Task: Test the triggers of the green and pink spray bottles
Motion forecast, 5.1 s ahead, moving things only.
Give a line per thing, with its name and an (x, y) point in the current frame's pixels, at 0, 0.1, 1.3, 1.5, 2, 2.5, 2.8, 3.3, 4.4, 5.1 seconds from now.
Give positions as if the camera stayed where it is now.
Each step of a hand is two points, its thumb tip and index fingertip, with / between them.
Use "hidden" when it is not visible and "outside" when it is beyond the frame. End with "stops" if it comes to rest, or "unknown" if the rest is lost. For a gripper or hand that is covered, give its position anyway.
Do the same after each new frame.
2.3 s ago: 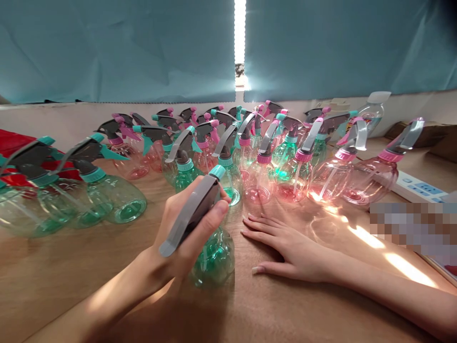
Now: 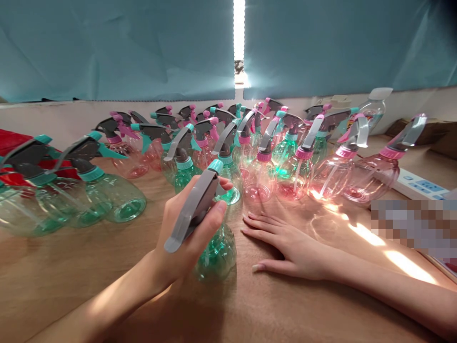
green spray bottle with grey trigger head: (211, 231) (211, 231) (209, 228) (211, 230) (211, 230) (211, 230) (211, 230) (209, 234) (199, 238) (119, 243)
left hand: (226, 205)/(228, 189) (226, 205)/(228, 189) (222, 198)/(227, 189) (225, 203)/(229, 187) (225, 203)/(228, 187) (225, 203)/(229, 188) (224, 204)/(228, 186) (217, 215)/(225, 209) (214, 205)/(218, 189) (125, 236)/(114, 190)
right hand: (257, 275)/(239, 230) (258, 275)/(239, 229) (257, 275)/(240, 230) (258, 276)/(241, 230) (257, 276)/(241, 230) (258, 275)/(240, 230) (257, 276)/(239, 230) (258, 275)/(240, 231) (216, 276)/(211, 223) (115, 268)/(126, 233)

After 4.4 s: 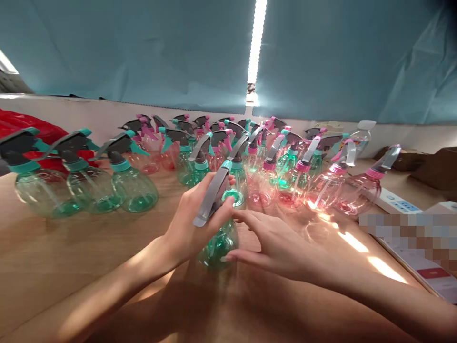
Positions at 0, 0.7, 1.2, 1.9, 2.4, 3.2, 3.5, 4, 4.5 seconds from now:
green spray bottle with grey trigger head: (216, 224) (148, 223) (163, 191) (170, 181) (169, 172) stops
green spray bottle with grey trigger head: (201, 168) (201, 168) (201, 168) (201, 168) (201, 168) (201, 193) (225, 240) (257, 239) (253, 219)
left hand: (232, 197)/(234, 185) (156, 215)/(148, 178) (117, 218)/(115, 201) (145, 217)/(150, 207) (186, 207)/(189, 201) (185, 210)/(183, 206) (241, 228)/(228, 191) (266, 213)/(265, 199) (261, 201)/(260, 184)
right hand: (227, 258)/(223, 216) (141, 245)/(150, 217) (150, 199)/(169, 191) (156, 189)/(173, 171) (198, 188)/(209, 166) (193, 197)/(202, 182) (213, 253)/(222, 231) (269, 254)/(258, 227) (278, 218)/(268, 225)

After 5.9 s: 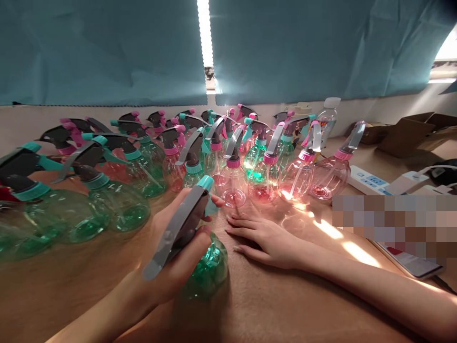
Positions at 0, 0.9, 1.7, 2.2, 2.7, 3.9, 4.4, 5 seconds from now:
green spray bottle with grey trigger head: (199, 248) (194, 247) (203, 233) (196, 234) (197, 234) (191, 238) (193, 232) (193, 232)
left hand: (207, 226)/(214, 198) (213, 223)/(225, 195) (222, 216)/(230, 199) (218, 217)/(229, 186) (219, 217)/(231, 188) (207, 215)/(200, 219) (212, 216)/(219, 192) (213, 213)/(218, 193)

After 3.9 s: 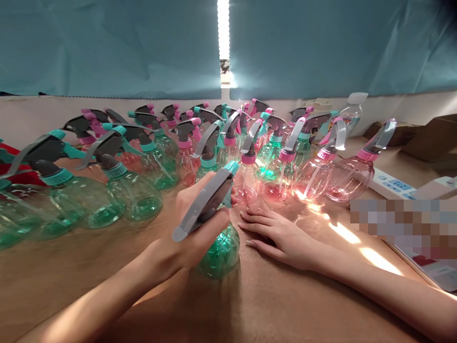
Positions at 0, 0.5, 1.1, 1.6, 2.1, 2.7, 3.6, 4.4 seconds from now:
left hand: (223, 208)/(217, 211) (228, 209)/(235, 185) stops

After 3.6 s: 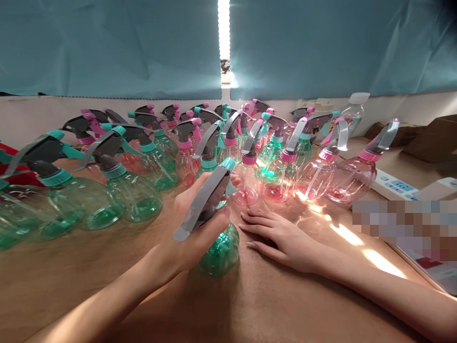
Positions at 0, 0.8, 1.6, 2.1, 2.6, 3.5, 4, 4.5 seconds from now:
left hand: (225, 207)/(229, 202) (226, 208)/(236, 189) (226, 208)/(236, 189) (226, 207)/(235, 192) (222, 209)/(214, 213) (224, 205)/(223, 202) (224, 205)/(227, 199) (225, 205)/(230, 195)

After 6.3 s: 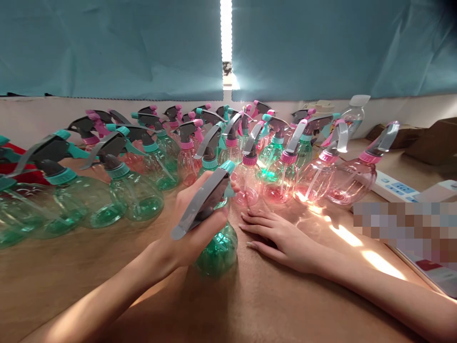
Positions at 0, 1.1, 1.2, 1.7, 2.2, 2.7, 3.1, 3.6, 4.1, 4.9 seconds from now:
green spray bottle with grey trigger head: (212, 229) (192, 247) (180, 250) (156, 236) (170, 194) (172, 185) (170, 181) stops
green spray bottle with grey trigger head: (210, 165) (210, 165) (210, 165) (210, 165) (210, 165) (210, 165) (210, 165) (210, 176) (210, 203) (215, 264)
left hand: (223, 208)/(216, 210) (204, 214)/(211, 199) (191, 218)/(197, 194) (122, 250)/(117, 216) (136, 263)/(139, 244) (136, 261)/(143, 246) (138, 260)/(143, 246) (157, 263)/(161, 250) (193, 237)/(186, 218) (229, 227)/(241, 207)
right hand: (251, 246)/(238, 229) (195, 289)/(203, 231) (173, 298)/(186, 240) (150, 252)/(163, 212) (165, 207)/(182, 179) (168, 197)/(184, 169) (192, 200)/(204, 188) (201, 183)/(216, 165) (199, 216)/(213, 186) (264, 280)/(249, 227)

